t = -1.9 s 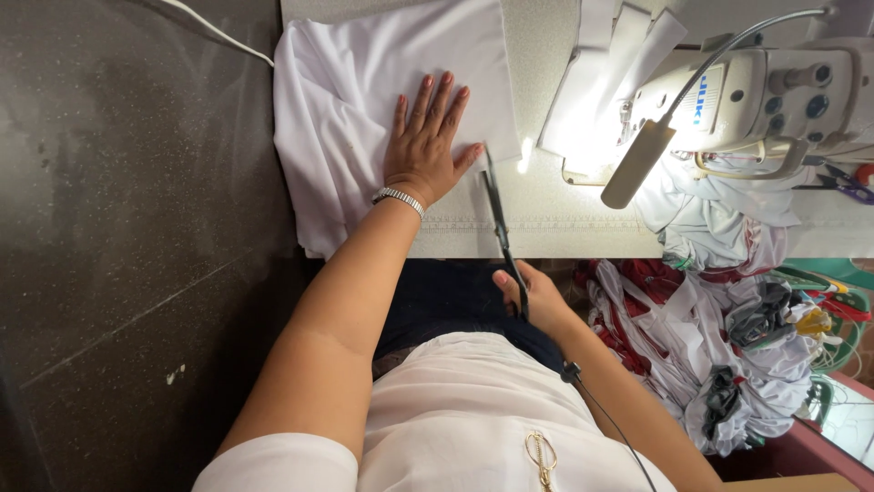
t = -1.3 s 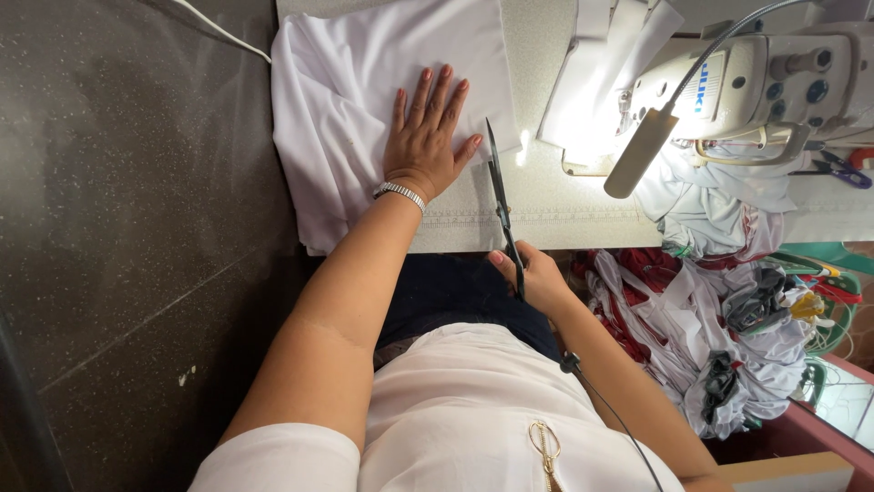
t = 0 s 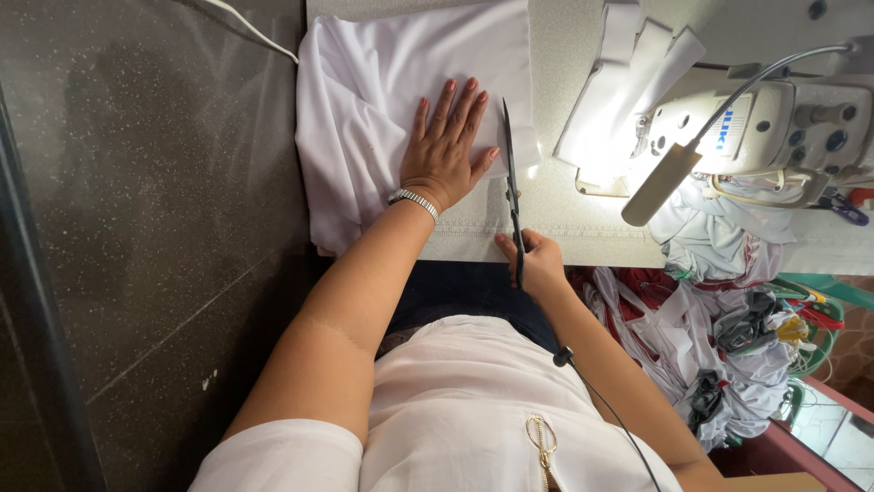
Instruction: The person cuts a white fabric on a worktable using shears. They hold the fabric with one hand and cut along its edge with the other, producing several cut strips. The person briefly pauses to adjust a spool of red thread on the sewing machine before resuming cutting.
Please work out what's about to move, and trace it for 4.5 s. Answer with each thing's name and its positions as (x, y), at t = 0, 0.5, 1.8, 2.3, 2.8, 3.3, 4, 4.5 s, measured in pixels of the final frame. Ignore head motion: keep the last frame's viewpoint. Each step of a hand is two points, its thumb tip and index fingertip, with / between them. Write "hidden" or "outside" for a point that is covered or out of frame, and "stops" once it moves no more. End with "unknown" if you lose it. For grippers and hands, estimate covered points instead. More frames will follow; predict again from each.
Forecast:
black tailor's shears: (513, 194) (509, 171) (510, 133) (511, 109) (512, 100) (592, 122) (509, 223) (510, 210)
white fabric strip: hidden hidden hidden hidden (526, 62) (614, 59) (608, 66) (608, 66)
left hand: (497, 150)/(484, 93) (496, 151)/(490, 96) (495, 157)/(497, 105) (496, 157)/(498, 104) (495, 156)/(496, 104) (468, 129)/(469, 73) (474, 130)/(460, 75) (477, 132)/(461, 74)
right hand: (500, 241)/(515, 258) (492, 211)/(504, 234) (491, 171)/(505, 200) (492, 147)/(502, 175) (494, 140)/(507, 167) (579, 158)/(568, 195) (510, 265)/(525, 278) (503, 253)/(515, 268)

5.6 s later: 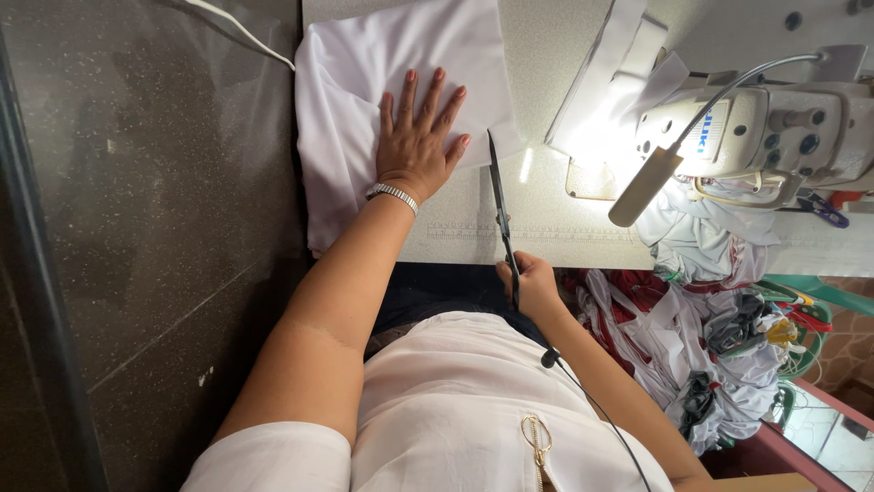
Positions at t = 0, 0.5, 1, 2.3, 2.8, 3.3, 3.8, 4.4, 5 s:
black tailor's shears: (503, 220) (497, 186) (502, 193) (496, 132) (497, 134) (493, 97) (490, 78) (599, 98) (548, 179)
large white fabric piece: (399, 107) (393, 105) (400, 105) (401, 101) (401, 106) (402, 105) (398, 103) (408, 93) (408, 79)
white fabric strip: hidden hidden hidden hidden hidden hidden (504, 54) (614, 75) (611, 88)
left hand: (469, 136)/(462, 85) (472, 135)/(462, 83) (467, 74)/(466, 21) (468, 77)/(464, 21) (468, 78)/(461, 20) (470, 79)/(462, 18) (470, 80)/(462, 19) (501, 56)/outside (358, 180)/(367, 163)
right hand: (498, 265)/(511, 279) (485, 224)/(502, 246) (493, 237)/(505, 253) (479, 173)/(495, 199) (493, 188)/(500, 199) (474, 138)/(496, 167) (474, 123)/(495, 151) (564, 133)/(560, 179) (537, 208)/(556, 239)

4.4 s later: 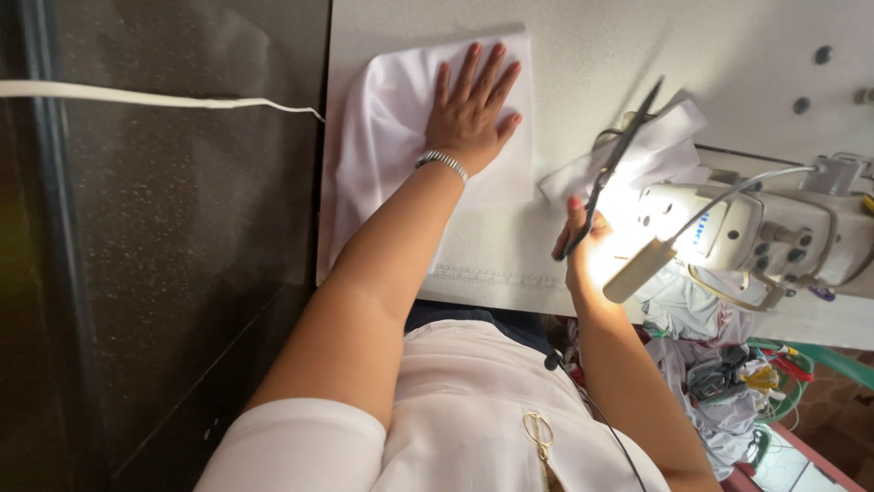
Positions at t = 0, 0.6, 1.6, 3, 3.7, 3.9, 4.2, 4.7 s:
black tailor's shears: (605, 172) (549, 240) (538, 295) (505, 276) (498, 248) (500, 250) (502, 251) (496, 225)
large white fabric piece: (423, 144) (425, 134) (407, 163) stops
left hand: (516, 119)/(516, 64) (366, 223)/(377, 208) (471, 199)/(469, 146) stops
right hand: (569, 199)/(560, 242) (536, 266)/(551, 297) (529, 329)/(527, 342) (491, 311)/(509, 331) (483, 284)/(498, 303) (488, 289)/(501, 306) (487, 287)/(502, 304) (478, 256)/(499, 280)

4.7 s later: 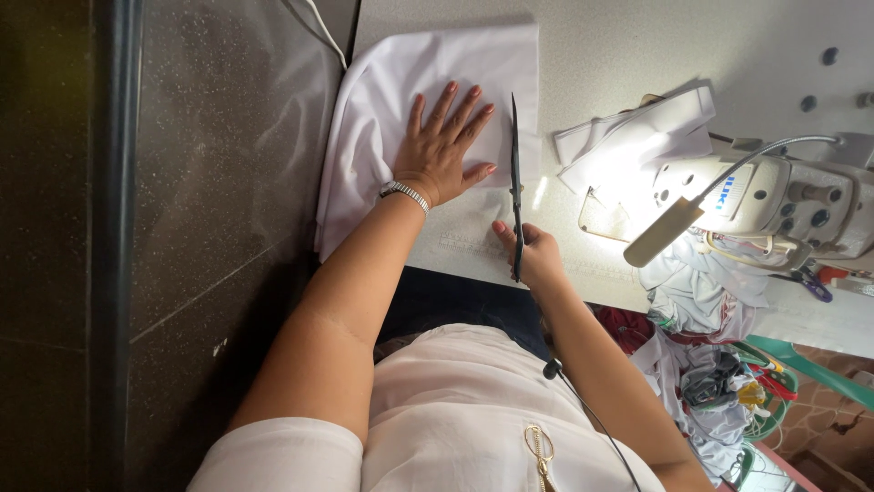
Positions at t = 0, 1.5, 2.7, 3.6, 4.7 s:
black tailor's shears: (516, 190) (516, 125) (604, 164) (520, 242) (520, 241)
white fabric strip: hidden (531, 92) (645, 139) stops
left hand: (494, 166)/(492, 103) (490, 165)/(495, 107) (527, 156)/(525, 98) (490, 160)/(483, 106) (494, 169)/(491, 112)
right hand: (496, 220)/(515, 248) (498, 159)/(511, 191) (585, 186)/(573, 220) (510, 280)/(521, 296) (507, 277)/(521, 294)

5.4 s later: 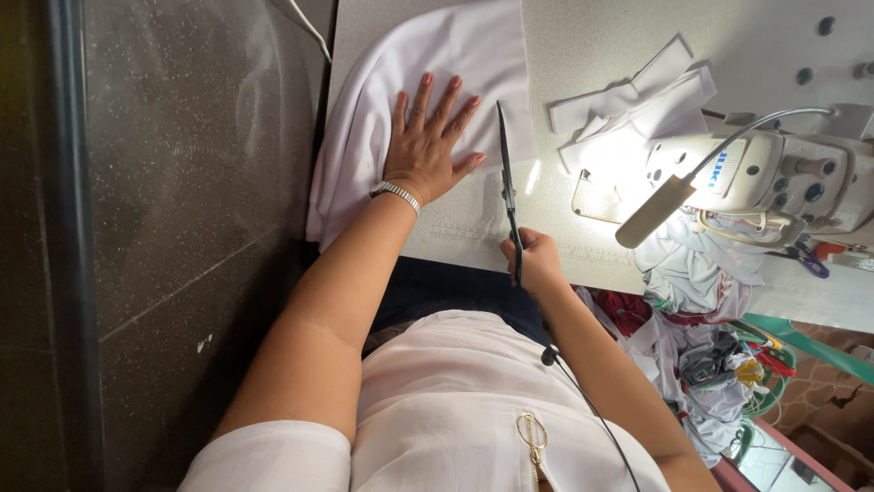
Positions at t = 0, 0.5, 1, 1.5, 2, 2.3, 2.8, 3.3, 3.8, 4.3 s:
black tailor's shears: (509, 197) (505, 163) (509, 157) (508, 135) (504, 100) (504, 103) (507, 88) (614, 122) stops
large white fabric piece: (421, 109) (418, 110) (419, 113) (421, 114) (418, 108) (416, 107) (413, 112) (411, 111) (439, 233) outside
left hand: (483, 155)/(477, 95) (483, 162)/(485, 104) (483, 158)/(486, 103) (483, 158)/(486, 103) (483, 157)/(486, 102) (483, 160)/(485, 103) (483, 162)/(485, 108) (450, 167)/(446, 70) (436, 237)/(425, 215) outside
right hand: (506, 248)/(518, 257) (487, 199)/(507, 227) (493, 196)/(506, 218) (498, 184)/(506, 201) (487, 140)/(501, 170) (498, 156)/(506, 172) (489, 133)/(507, 158) (570, 178)/(603, 167) (590, 263)/(577, 240) (671, 328)/(640, 306)

